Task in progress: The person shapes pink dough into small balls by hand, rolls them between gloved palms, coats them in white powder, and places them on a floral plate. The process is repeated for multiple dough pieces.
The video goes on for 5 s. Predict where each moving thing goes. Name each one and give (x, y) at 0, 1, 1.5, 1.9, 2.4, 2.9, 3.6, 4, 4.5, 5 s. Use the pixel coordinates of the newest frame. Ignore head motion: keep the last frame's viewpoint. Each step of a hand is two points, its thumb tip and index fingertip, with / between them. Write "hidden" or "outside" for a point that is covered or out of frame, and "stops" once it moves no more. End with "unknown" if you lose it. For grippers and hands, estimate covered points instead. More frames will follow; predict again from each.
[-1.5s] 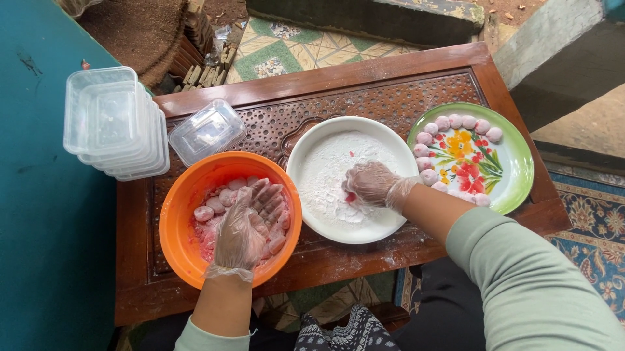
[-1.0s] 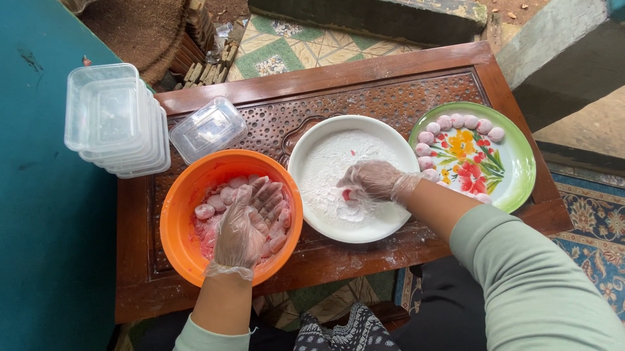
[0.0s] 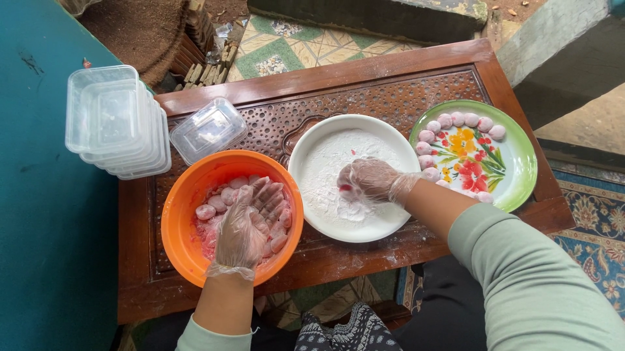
small pink dough ball: (346, 188) (346, 187) (351, 192) hidden hidden hidden (352, 177) (351, 175) (352, 176) (344, 177)
left hand: (246, 187)/(262, 176) (246, 187)/(263, 176) (248, 188)/(265, 177) (249, 186)/(265, 176) (250, 188)/(268, 177) (251, 187)/(268, 176) (260, 190)/(277, 179) (262, 189)/(278, 178) (263, 189)/(279, 179) (267, 189)/(285, 182)
right hand: (343, 195)/(342, 192) (343, 188)/(339, 181) (350, 197)/(350, 189) (340, 198)/(336, 191) (335, 198)/(336, 192) (357, 189)/(357, 183) (345, 181)/(345, 182) (343, 184)/(339, 179) (346, 168)/(339, 170) (337, 178)/(332, 175)

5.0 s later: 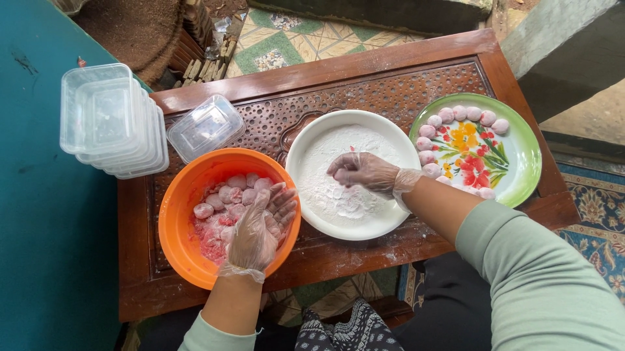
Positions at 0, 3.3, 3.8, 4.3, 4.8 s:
small pink dough ball: (341, 175) (565, 185) (565, 183) outside outside
right hand: (334, 176)/(329, 173) (507, 189)/(500, 185) (508, 190)/(502, 185) (509, 152)/(506, 150) (371, 199)/(364, 188)

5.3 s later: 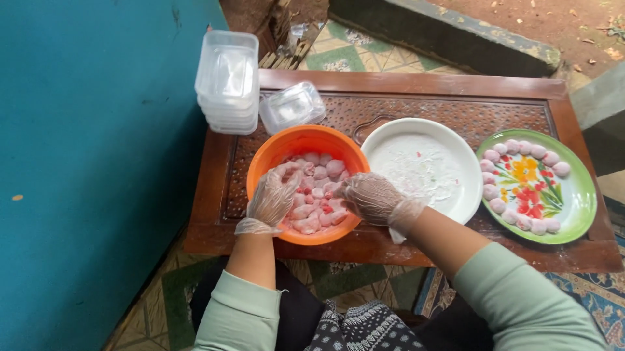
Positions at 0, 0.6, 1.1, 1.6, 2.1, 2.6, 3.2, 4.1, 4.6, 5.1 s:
stretchy pink dough piece: hidden hidden hidden (314, 177) (321, 177) (326, 173) (326, 181) (306, 165) (324, 170) (325, 175)
left hand: (301, 176)/(300, 166) (310, 167)/(310, 158) (302, 167)/(298, 160) (321, 175)/(321, 178) (336, 179)/(330, 186) (325, 180)/(329, 185) (311, 166)/(309, 184) (312, 164)/(311, 164) (336, 174)/(331, 164) (319, 173)/(315, 178)
right hand: (341, 207)/(342, 200) (317, 188)/(319, 190) (301, 197)/(308, 193) (304, 192)/(310, 165) (325, 175)/(319, 175) (332, 170)/(326, 173) (345, 161)/(333, 170) (318, 180)/(322, 167) (320, 172)/(331, 161) (340, 164)/(335, 164)

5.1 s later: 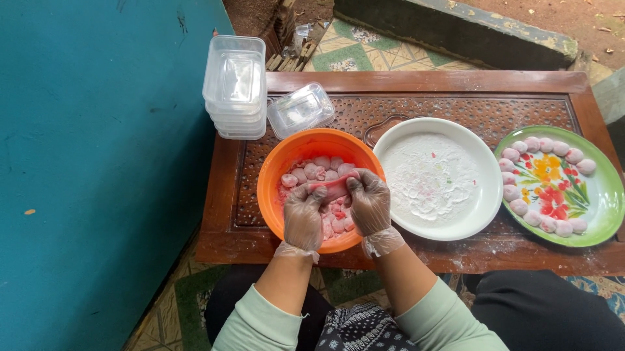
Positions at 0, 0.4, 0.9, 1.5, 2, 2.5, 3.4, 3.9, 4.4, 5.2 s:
left hand: (328, 186)/(324, 191) (313, 179)/(315, 192) (306, 179)/(314, 195) (322, 179)/(324, 173) (325, 181)/(318, 167) (347, 204)/(339, 184) (317, 180)/(320, 184) (318, 179)/(320, 187) (324, 179)/(324, 187) (318, 177)/(313, 174)
right hand: (349, 176)/(344, 176) (360, 173)/(350, 179) (356, 168)/(355, 169) (322, 196)/(319, 193) (330, 185)/(341, 169) (330, 189)/(335, 171) (351, 174)/(346, 173) (366, 168)/(356, 172) (354, 165)/(359, 165) (326, 185)/(328, 176)

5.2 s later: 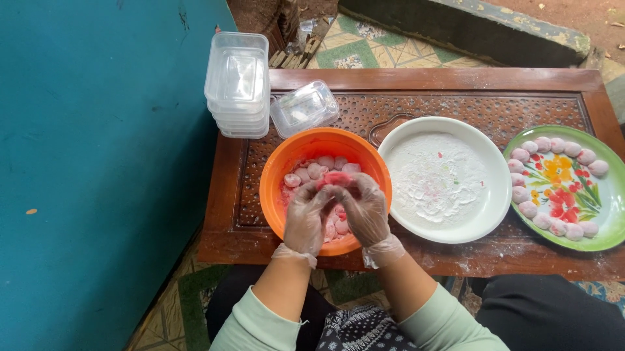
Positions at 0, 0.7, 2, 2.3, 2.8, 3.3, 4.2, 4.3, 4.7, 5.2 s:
stretchy pink dough piece: (336, 179) (335, 192) (348, 186) (347, 185) (320, 174) (331, 186) (335, 187) (335, 186) (337, 193) (334, 203)
left hand: (321, 177)/(316, 173) (345, 194)/(346, 183) (332, 188)/(332, 185) (335, 191)/(339, 184) (317, 180)/(318, 170) (337, 187)/(333, 174) (336, 191)/(331, 184) (335, 191)/(331, 185) (329, 192)/(329, 189) (320, 186)/(326, 194)
right hand: (329, 185)/(332, 177) (328, 195)/(332, 182) (367, 164)/(368, 159) (348, 170)/(359, 168) (348, 179)/(341, 168) (328, 191)/(327, 181) (339, 187)/(336, 184) (343, 183)/(339, 182) (353, 176)/(350, 179) (349, 188)/(345, 193)

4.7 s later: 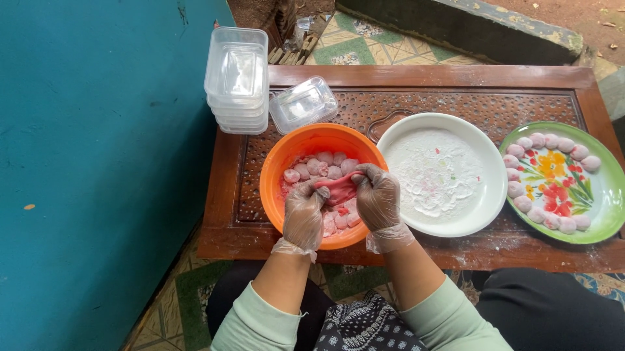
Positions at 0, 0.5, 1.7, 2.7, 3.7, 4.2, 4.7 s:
stretchy pink dough piece: (338, 189) (335, 198) (359, 183) (343, 191) (352, 189) (355, 186) (345, 179)
left hand: (330, 188)/(329, 185) (321, 182)/(327, 190) (346, 191)/(331, 168) (331, 186)/(331, 187) (324, 178)/(328, 189) (329, 183)/(331, 190) (357, 192)/(349, 175)
right hand: (353, 172)/(351, 176) (349, 184)/(345, 189) (351, 187)/(355, 173) (355, 186)/(353, 181) (385, 165)/(387, 165) (387, 163)/(392, 165) (342, 200)/(340, 186)

